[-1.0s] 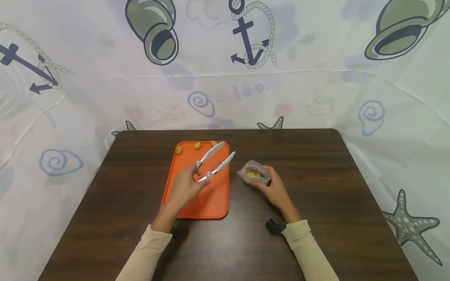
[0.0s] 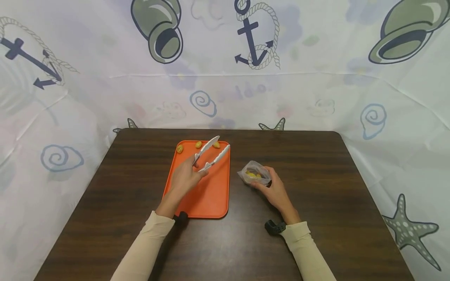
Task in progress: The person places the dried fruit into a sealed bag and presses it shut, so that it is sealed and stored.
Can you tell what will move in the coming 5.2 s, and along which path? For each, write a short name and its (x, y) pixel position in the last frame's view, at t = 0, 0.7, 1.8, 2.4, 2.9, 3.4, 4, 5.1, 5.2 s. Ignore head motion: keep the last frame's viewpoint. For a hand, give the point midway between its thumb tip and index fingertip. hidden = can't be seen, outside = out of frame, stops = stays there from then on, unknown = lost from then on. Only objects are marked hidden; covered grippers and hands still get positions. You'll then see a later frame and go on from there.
white-tipped metal tongs: (205, 159) (204, 156) (204, 159) (202, 158) (204, 161) (211, 165) (219, 170) (231, 173) (230, 172)
oblong yellow dried fruit: (217, 145) (217, 145) (218, 147) (217, 143) (221, 144) (231, 151) (239, 159) (252, 168) (251, 169)
left hand: (199, 167) (197, 161) (198, 167) (196, 167) (198, 170) (203, 176) (209, 180) (221, 183) (221, 182)

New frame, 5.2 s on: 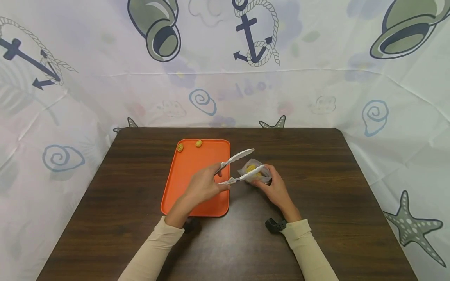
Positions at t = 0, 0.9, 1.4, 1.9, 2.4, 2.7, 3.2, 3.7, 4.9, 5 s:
white-tipped metal tongs: (230, 171) (210, 161) (199, 159) (193, 157) (189, 156) (189, 156) (189, 157) (187, 155) (199, 161) (200, 162)
yellow dried fruit: (199, 144) (199, 144) (199, 144) (199, 144) (199, 144) (199, 144) (199, 143) (200, 138) (219, 144) (221, 145)
left hand: (220, 181) (204, 172) (193, 168) (188, 165) (183, 163) (183, 162) (182, 164) (182, 163) (192, 172) (194, 173)

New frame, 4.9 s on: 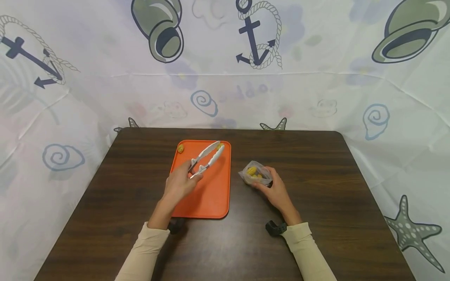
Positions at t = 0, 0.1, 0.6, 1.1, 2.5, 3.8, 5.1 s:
white-tipped metal tongs: (200, 162) (201, 163) (209, 166) (217, 169) (214, 169) (179, 161) (177, 163)
yellow dried fruit: (221, 145) (222, 147) (231, 151) (240, 154) (265, 178) stops
left hand: (193, 174) (195, 174) (201, 177) (208, 180) (208, 179) (173, 169) (170, 170)

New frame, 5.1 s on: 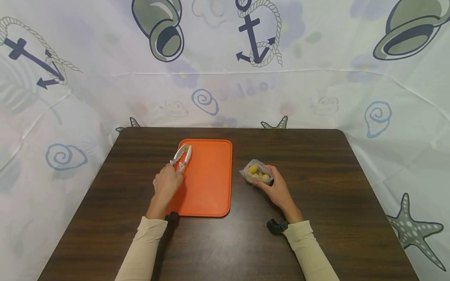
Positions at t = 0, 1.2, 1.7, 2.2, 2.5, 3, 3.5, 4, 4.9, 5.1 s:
white-tipped metal tongs: (179, 162) (180, 156) (189, 158) (197, 159) (202, 160) (211, 163) (219, 167) (228, 171) (239, 176) (235, 173)
brownish-yellow dried fruit: (186, 148) (192, 136) (205, 138) (215, 140) (222, 141) (231, 145) (240, 152) (251, 158) hidden hidden
left hand: (171, 170) (173, 163) (183, 166) (191, 169) (196, 170) (203, 173) (210, 178) (218, 183) (229, 185) (225, 183)

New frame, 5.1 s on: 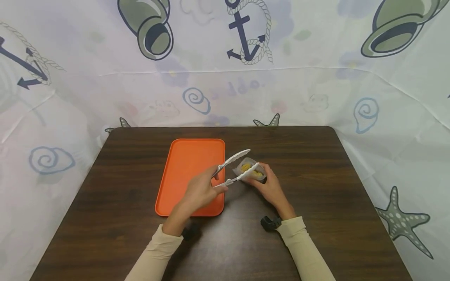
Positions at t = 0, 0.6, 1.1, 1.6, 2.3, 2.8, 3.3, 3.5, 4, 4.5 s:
white-tipped metal tongs: (228, 173) (210, 164) (195, 160) (188, 160) (176, 160) (167, 159) (157, 159) (153, 161) (144, 165) (144, 168)
left hand: (218, 183) (204, 173) (189, 169) (183, 170) (171, 170) (162, 168) (154, 168) (150, 168) (141, 170) (142, 174)

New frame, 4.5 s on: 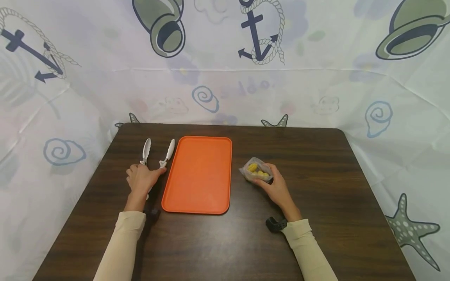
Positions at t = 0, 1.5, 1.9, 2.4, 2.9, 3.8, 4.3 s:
clear zip bag: (257, 171) (256, 173) (254, 176) (252, 184) (252, 181) (255, 173) (251, 174)
oblong yellow dried fruit: (253, 167) (251, 171) (252, 172) (253, 178) hidden hidden hidden
left hand: (150, 170) (237, 169) (239, 171) (240, 179) (234, 172) (238, 168) (236, 169)
right hand: (252, 172) (251, 173) (254, 176) (253, 182) (256, 175) (256, 166) (255, 169)

